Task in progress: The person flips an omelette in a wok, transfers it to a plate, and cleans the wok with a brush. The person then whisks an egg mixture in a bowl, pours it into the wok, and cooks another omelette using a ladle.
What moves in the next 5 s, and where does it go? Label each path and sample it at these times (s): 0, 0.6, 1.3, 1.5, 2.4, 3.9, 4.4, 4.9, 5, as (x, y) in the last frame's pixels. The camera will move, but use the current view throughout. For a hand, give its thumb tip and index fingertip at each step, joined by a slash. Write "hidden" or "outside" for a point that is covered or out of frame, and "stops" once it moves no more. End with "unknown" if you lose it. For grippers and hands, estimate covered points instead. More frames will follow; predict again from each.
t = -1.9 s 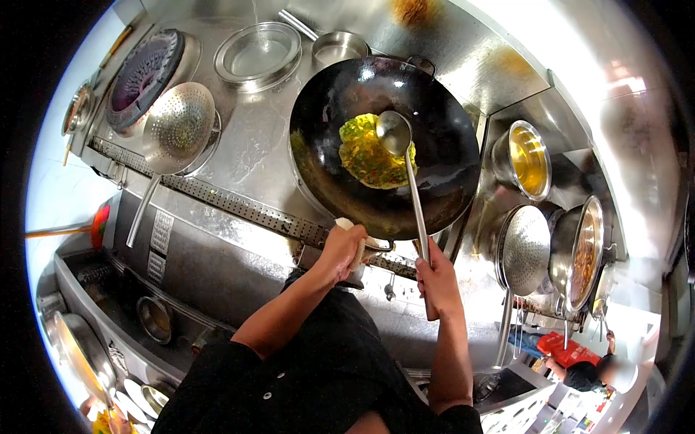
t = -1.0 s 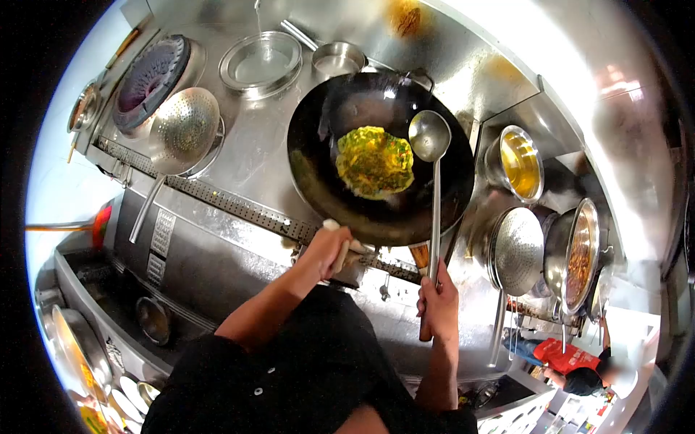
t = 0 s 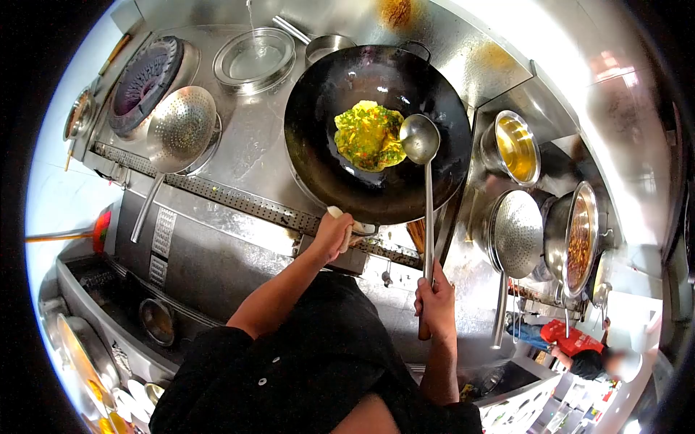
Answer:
black wok: (378, 135) (376, 132) (367, 137) (365, 141) (372, 161) (390, 180) (408, 204) (427, 219) (432, 222)
long steel ladle: (429, 206) (410, 211) (432, 206) (428, 216) (500, 239) (497, 243) stops
white cloth: (343, 226) (343, 220) (338, 225) (335, 232) (385, 244) (390, 250) (400, 263) (411, 269) (415, 271)
herb omelette: (369, 137) (368, 134) (359, 141) (355, 145) (358, 174) (381, 200) (401, 226) (423, 238) (428, 241)
left hand: (351, 219)/(352, 222) (349, 212)/(350, 214) (345, 217)/(347, 225) (342, 226)/(346, 236) (398, 237)/(389, 234) (408, 244)/(399, 247) (416, 254)/(418, 259) (428, 257)/(431, 259) (432, 259)/(434, 263)
right hand: (422, 280)/(433, 260) (415, 288)/(426, 261) (433, 290)/(448, 268) (416, 299)/(430, 281) (507, 309)/(506, 288) (504, 302)/(499, 288) (503, 304)/(499, 285) (504, 302)/(501, 296) (504, 302)/(501, 297)

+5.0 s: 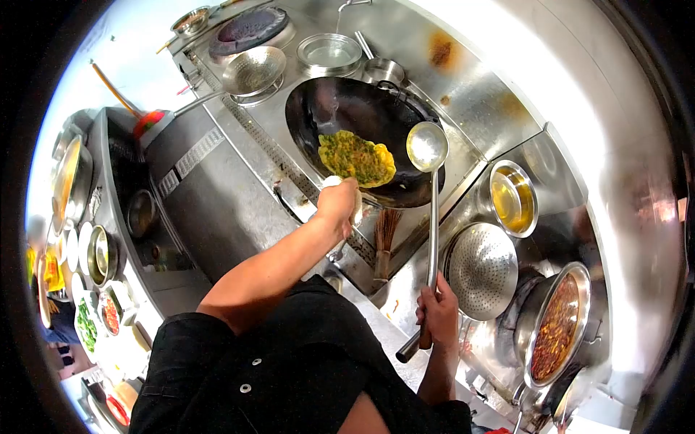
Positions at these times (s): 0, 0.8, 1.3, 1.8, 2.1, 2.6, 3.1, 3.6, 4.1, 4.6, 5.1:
black wok: (364, 141) (374, 135) (367, 127) (371, 128) (371, 127) (379, 131) (378, 130) (375, 129) (381, 132) (383, 127) (385, 134)
long steel ladle: (434, 213) (432, 208) (412, 199) (402, 198) (402, 200) (396, 194) (369, 160) (362, 152) (368, 155) (361, 154) (374, 161)
white cloth: (336, 182) (337, 192) (321, 181) (320, 182) (317, 179) (314, 183) (316, 185) (316, 185) (316, 188) (313, 180) (309, 181)
herb omelette: (356, 158) (370, 149) (362, 138) (366, 139) (368, 135) (376, 138) (374, 137) (372, 135) (379, 137) (383, 130) (383, 138)
left hand: (355, 180)/(357, 187) (348, 176)/(348, 179) (333, 167)/(334, 174) (330, 168)/(332, 177) (329, 168)/(329, 174) (329, 172)/(329, 179) (330, 176)/(330, 183) (329, 176)/(330, 182) (330, 177)/(332, 185) (328, 172)/(327, 179) (323, 174)/(323, 179)
right hand: (425, 286)/(424, 281) (406, 282)/(420, 267) (368, 269)/(390, 262) (349, 265)/(372, 258) (344, 266)/(372, 261) (341, 254)/(367, 250) (341, 196)/(347, 192) (335, 187)/(347, 182) (338, 196)/(356, 189) (338, 202)/(355, 189) (333, 219)/(357, 209)

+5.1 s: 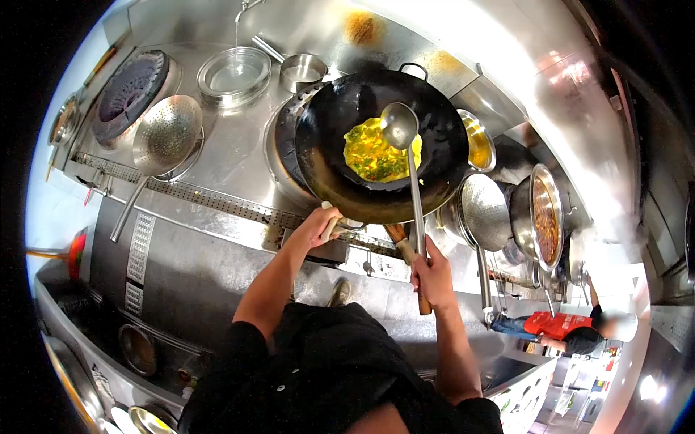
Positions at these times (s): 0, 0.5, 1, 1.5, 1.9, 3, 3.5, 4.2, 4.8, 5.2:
black wok: (381, 146) (346, 214) (328, 250) (320, 257) (319, 260) (322, 254) stops
long steel ladle: (415, 188) (423, 223) (370, 283) (342, 303) (353, 311) (357, 295) (372, 306) (354, 301) (364, 306) (381, 290)
white cloth: (329, 226) (323, 315) (324, 340) (320, 341) (322, 346) (324, 339) stops
herb omelette: (381, 151) (345, 214) (327, 254) (319, 261) (317, 261) (319, 256) stops
left hand: (341, 212)/(341, 216) (328, 303)/(327, 294) (326, 326)/(329, 324) (322, 328)/(327, 328) (325, 330)/(326, 327) (325, 325)/(321, 319) stops
right hand: (416, 257)/(422, 236) (430, 304)/(429, 297) (394, 328)/(387, 317) (368, 350)/(361, 333) (391, 361)/(383, 339) (386, 344)/(379, 324) (415, 357)/(408, 335) (384, 351)/(378, 328) (399, 360)/(395, 337) (405, 349)/(404, 325)

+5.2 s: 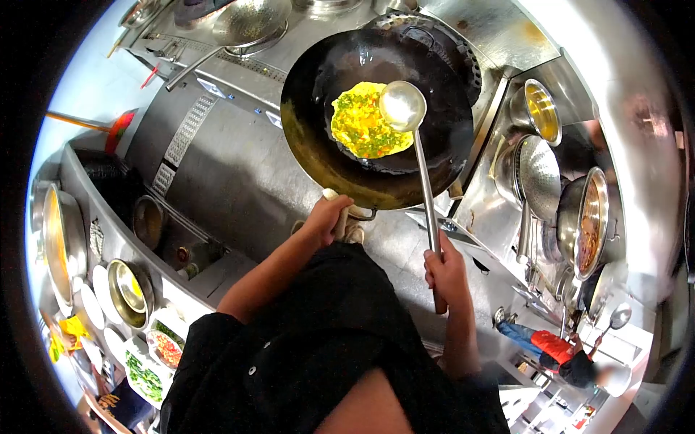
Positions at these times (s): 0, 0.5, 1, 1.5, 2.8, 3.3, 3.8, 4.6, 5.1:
black wok: (377, 119) (391, 116) (391, 117) (398, 116) (372, 130) (384, 132) (384, 134) (370, 135) (378, 128)
long steel ladle: (424, 174) (547, 157) (563, 143) (582, 157) (466, 119) (509, 191) (502, 232) (453, 233) (443, 221)
white cloth: (341, 215) (341, 214) (336, 220) (341, 218) (326, 215) (325, 215) (325, 216) (326, 216) (329, 211)
herb omelette: (371, 120) (390, 118) (394, 118) (398, 120) (368, 136) (381, 135) (384, 137) (367, 139) (373, 132)
left hand: (352, 199)/(352, 199) (356, 197)/(353, 202) (341, 200)/(344, 206) (350, 201)/(354, 209) (335, 196)/(339, 199) stops
right hand: (428, 253)/(435, 228) (553, 223)/(539, 205) (554, 161)/(553, 160) (585, 199)/(582, 196) (469, 194)/(467, 178) (497, 277)/(503, 249) (477, 342)/(492, 314) (453, 374)/(458, 342) (431, 327)/(444, 304)

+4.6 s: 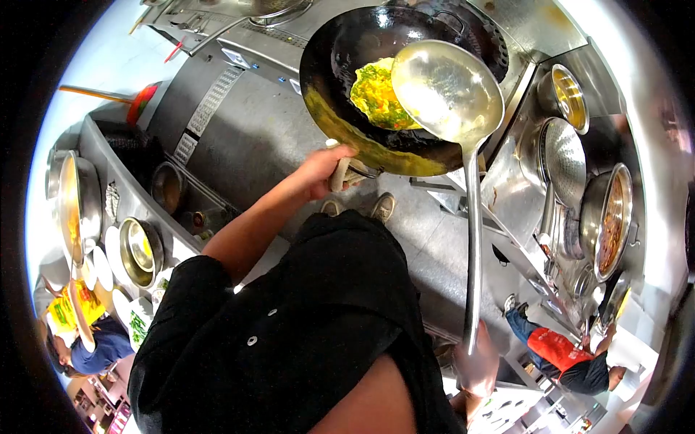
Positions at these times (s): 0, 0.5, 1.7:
black wok: (389, 91) (397, 87) (462, 15)
long steel ladle: (472, 195) (463, 188) (479, 94)
white cloth: (340, 170) (343, 167) (421, 64)
herb omelette: (386, 95) (393, 91) (459, 17)
left hand: (353, 149)/(359, 160) (353, 152)/(355, 159) (431, 54)/(429, 60)
right hand: (460, 354)/(469, 318) (442, 301)/(458, 278) (457, 150)/(461, 156)

